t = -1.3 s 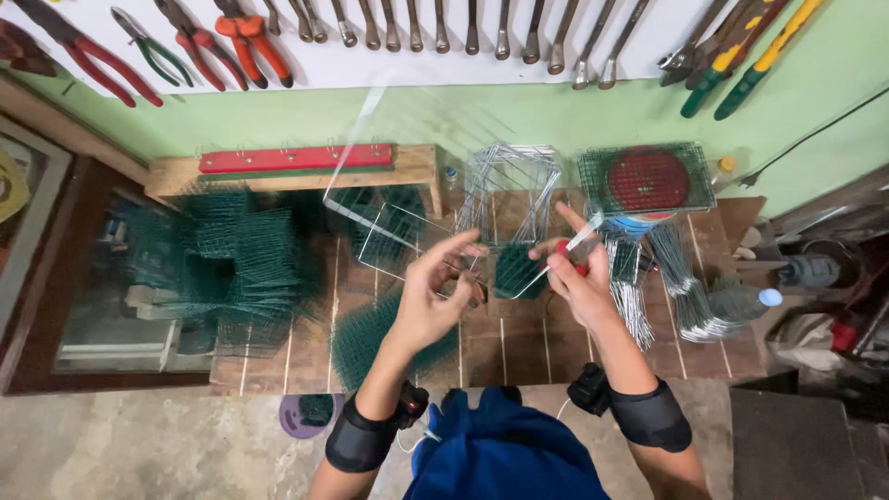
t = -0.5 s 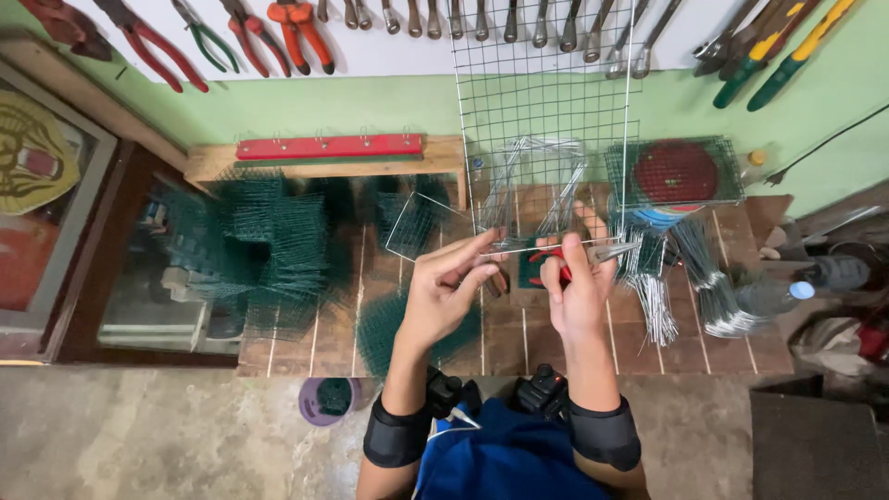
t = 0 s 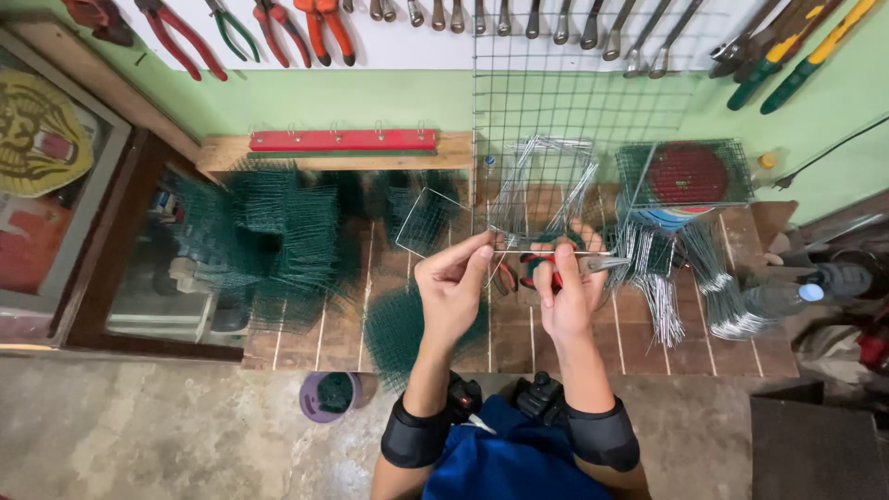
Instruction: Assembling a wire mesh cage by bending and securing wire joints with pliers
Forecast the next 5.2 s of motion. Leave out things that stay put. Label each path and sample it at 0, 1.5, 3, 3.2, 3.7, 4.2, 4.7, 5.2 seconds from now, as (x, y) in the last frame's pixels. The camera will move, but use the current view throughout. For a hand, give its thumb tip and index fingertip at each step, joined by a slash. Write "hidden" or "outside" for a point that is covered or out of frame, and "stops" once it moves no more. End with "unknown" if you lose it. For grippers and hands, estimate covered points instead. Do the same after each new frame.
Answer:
green mesh panel with silver wire frame: (563, 118) (519, 147) (533, 156) (530, 156) (536, 158) (522, 158) (541, 155) (559, 139)
red-handled needle-nose pliers: (572, 265) (540, 288) (542, 301) (540, 301) (546, 299) (537, 298) (546, 296) (573, 284)
left hand: (487, 251)/(493, 232) (450, 274)/(457, 259) (468, 281)/(457, 252) (466, 279)/(458, 258) (480, 293)/(465, 254) (477, 289)/(457, 253) (493, 283)/(467, 237) (517, 277)/(499, 228)
right hand: (567, 246)/(575, 224) (535, 269)/(540, 246) (537, 278)/(544, 254) (534, 278)/(541, 255) (542, 274)/(547, 252) (533, 275)/(540, 252) (542, 273)/(551, 252) (568, 260)/(574, 239)

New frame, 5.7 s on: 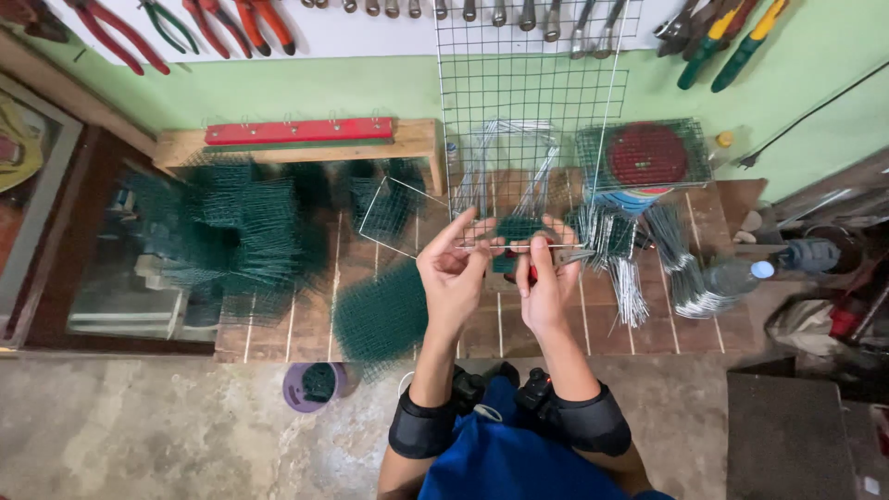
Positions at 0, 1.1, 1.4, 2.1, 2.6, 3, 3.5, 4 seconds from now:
green mesh panel with silver wire frame: (528, 118) (552, 113) (552, 114) (550, 118) (535, 125) (536, 127) (532, 134) (528, 128)
red-handled needle-nose pliers: (547, 262) (583, 261) (586, 262) (588, 260) (580, 264) (571, 272) stops
left hand: (485, 243)/(474, 208) (545, 255)/(526, 211) (544, 251)/(527, 210) (554, 260)/(527, 204) (545, 259)/(512, 211) (534, 248)/(503, 212) (557, 274)/(536, 220) (550, 272)/(527, 223)
right hand: (541, 240)/(544, 219) (575, 241)/(578, 218) (577, 242)/(579, 220) (579, 237)/(578, 214) (573, 242)/(566, 221) (560, 248)/(555, 230) (568, 246)/(565, 231) (563, 251)/(554, 242)

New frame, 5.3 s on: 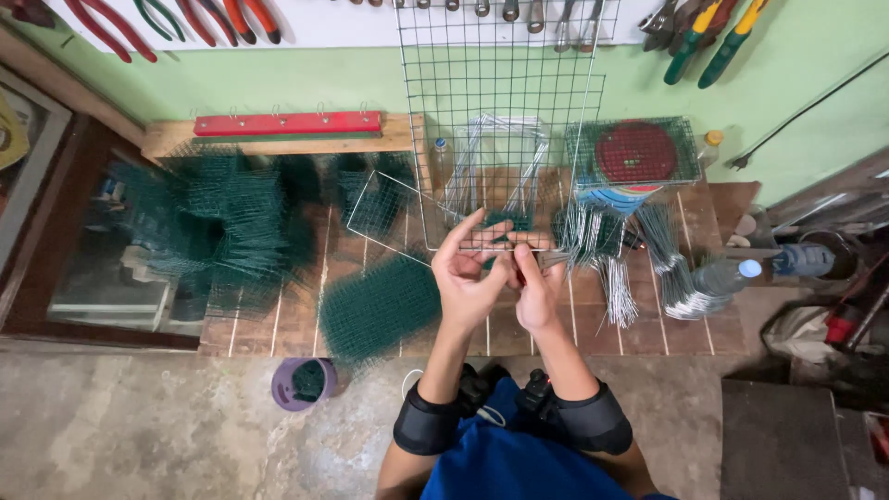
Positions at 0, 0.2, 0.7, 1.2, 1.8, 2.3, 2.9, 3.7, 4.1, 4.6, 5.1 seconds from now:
green mesh panel with silver wire frame: (496, 122) (499, 121) (477, 134) (491, 122) (500, 105) (549, 91) (515, 93) (517, 96) (472, 110) (476, 111) (484, 106)
red-handled needle-nose pliers: (531, 265) (528, 266) (541, 250) (555, 251) (567, 245) (589, 244) (583, 238) (585, 237) (582, 234) (578, 239) (583, 233)
left hand: (503, 258)/(482, 209) (499, 257)/(482, 213) (498, 237)/(474, 199) (510, 233)/(506, 213) (531, 224)/(521, 199) (558, 228)/(558, 214) (551, 223)/(552, 202) (549, 227)/(550, 207) (520, 220)/(514, 198) (523, 223)/(515, 199) (525, 223)/(523, 203)
right hand: (522, 247)/(517, 242) (519, 248)/(517, 243) (525, 243)/(527, 219) (534, 237)/(532, 232) (547, 228)/(550, 230) (574, 229)/(573, 227) (566, 224)/(556, 224) (572, 221)/(573, 227) (569, 221)/(564, 210) (559, 229)/(562, 225) (562, 221)/(560, 221)

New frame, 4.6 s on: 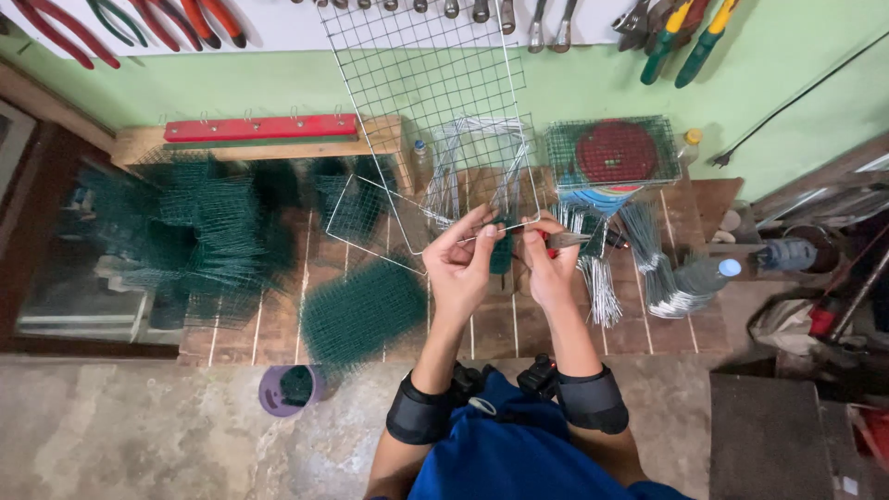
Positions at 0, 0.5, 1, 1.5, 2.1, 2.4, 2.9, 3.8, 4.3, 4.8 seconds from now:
green mesh panel with silver wire frame: (442, 118) (448, 114) (447, 118) (476, 134) (609, 203) (656, 265) (509, 152) (488, 153) (462, 159) (473, 173)
red-handled needle-nose pliers: (550, 243) (553, 238) (553, 241) (561, 244) (566, 245) (558, 243) (550, 242) (531, 238) (492, 248) (483, 258)
left hand: (491, 230)/(484, 206) (493, 230)/(490, 210) (492, 236)/(491, 218) (500, 246)/(504, 234) (509, 258)/(520, 246) (517, 267)/(519, 237) (494, 236)/(500, 219) (398, 229)/(380, 182) (392, 258)/(372, 204) (403, 271)/(398, 240)
right hand: (530, 233)/(533, 229) (532, 226)/(530, 226) (531, 231)/(526, 229) (540, 237)/(546, 236) (543, 237)/(548, 239) (548, 235)/(542, 235) (531, 231)/(531, 231) (514, 221)/(514, 225) (485, 229)/(485, 228) (481, 232)/(477, 220)

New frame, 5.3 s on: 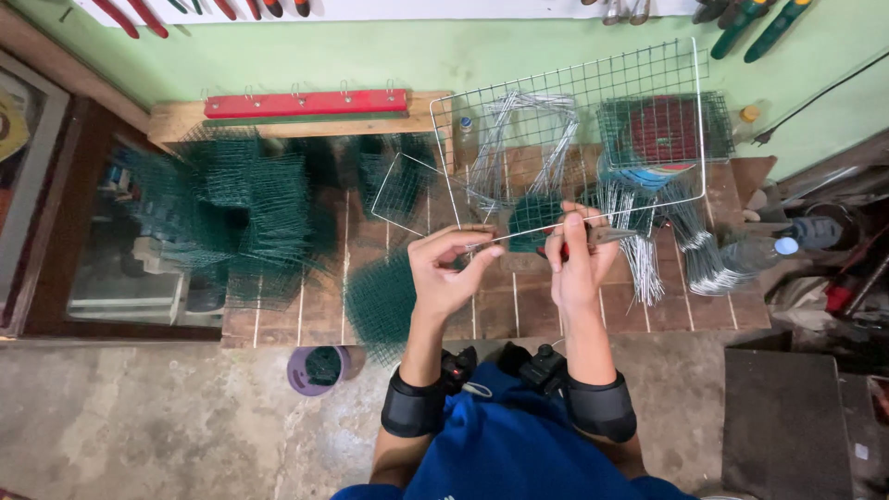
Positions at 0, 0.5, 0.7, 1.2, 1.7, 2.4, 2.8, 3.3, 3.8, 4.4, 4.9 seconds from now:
green mesh panel with silver wire frame: (576, 144) (579, 147) (583, 151) (579, 161) (577, 161) (584, 163) (581, 169) (565, 166) (551, 163) (535, 160) (529, 157)
red-handled needle-nose pliers: (581, 239) (574, 247) (578, 250) (572, 250) (576, 250) (573, 253) (568, 254) (562, 253) (562, 253) (545, 253) (549, 246)
left hand: (499, 248)/(491, 235) (481, 223)/(441, 227) (491, 231)/(449, 205) (500, 241)/(461, 198) (478, 251)/(466, 198) (472, 244)/(467, 205) (472, 240)/(469, 208) (481, 239)/(462, 202) (513, 273)/(460, 211) (499, 256)/(481, 214) (491, 257)/(473, 214)
right hand: (574, 214)/(566, 207) (561, 219)/(556, 213) (568, 222)/(564, 215) (567, 227)/(562, 221) (576, 225)/(569, 219) (571, 228)/(566, 222) (566, 229)/(561, 225) (556, 228)/(548, 223) (563, 229)/(550, 222) (538, 232)/(531, 219) (549, 250)/(547, 215)

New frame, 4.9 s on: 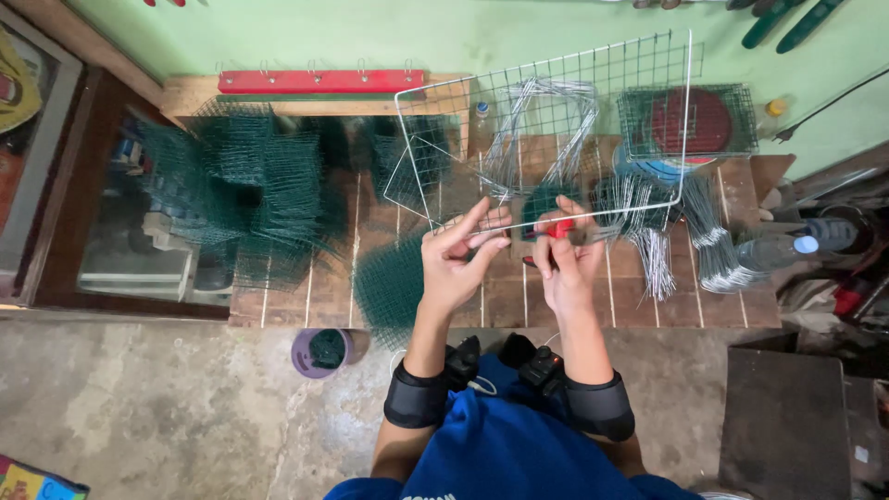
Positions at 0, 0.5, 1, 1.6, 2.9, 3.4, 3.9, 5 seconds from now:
green mesh panel with silver wire frame: (549, 140) (549, 142) (558, 144) (574, 144) (519, 135) (535, 139) (541, 144) (548, 135)
red-handled needle-nose pliers: (564, 233) (565, 240) (570, 245) (578, 242) (520, 230) (521, 235) (527, 235) (530, 231)
left hand: (503, 242)/(488, 197) (501, 237)/(485, 202) (500, 224)/(488, 199) (520, 237)/(506, 205) (495, 226)/(472, 212) (502, 227)/(480, 219) (508, 228)/(487, 229) (510, 229)/(496, 202)
right hand: (564, 238)/(564, 202) (560, 220)/(559, 208) (535, 243)/(562, 214) (544, 226)/(579, 216) (519, 232)/(505, 219) (520, 236)/(508, 228) (529, 231)/(513, 225) (529, 232)/(518, 219)

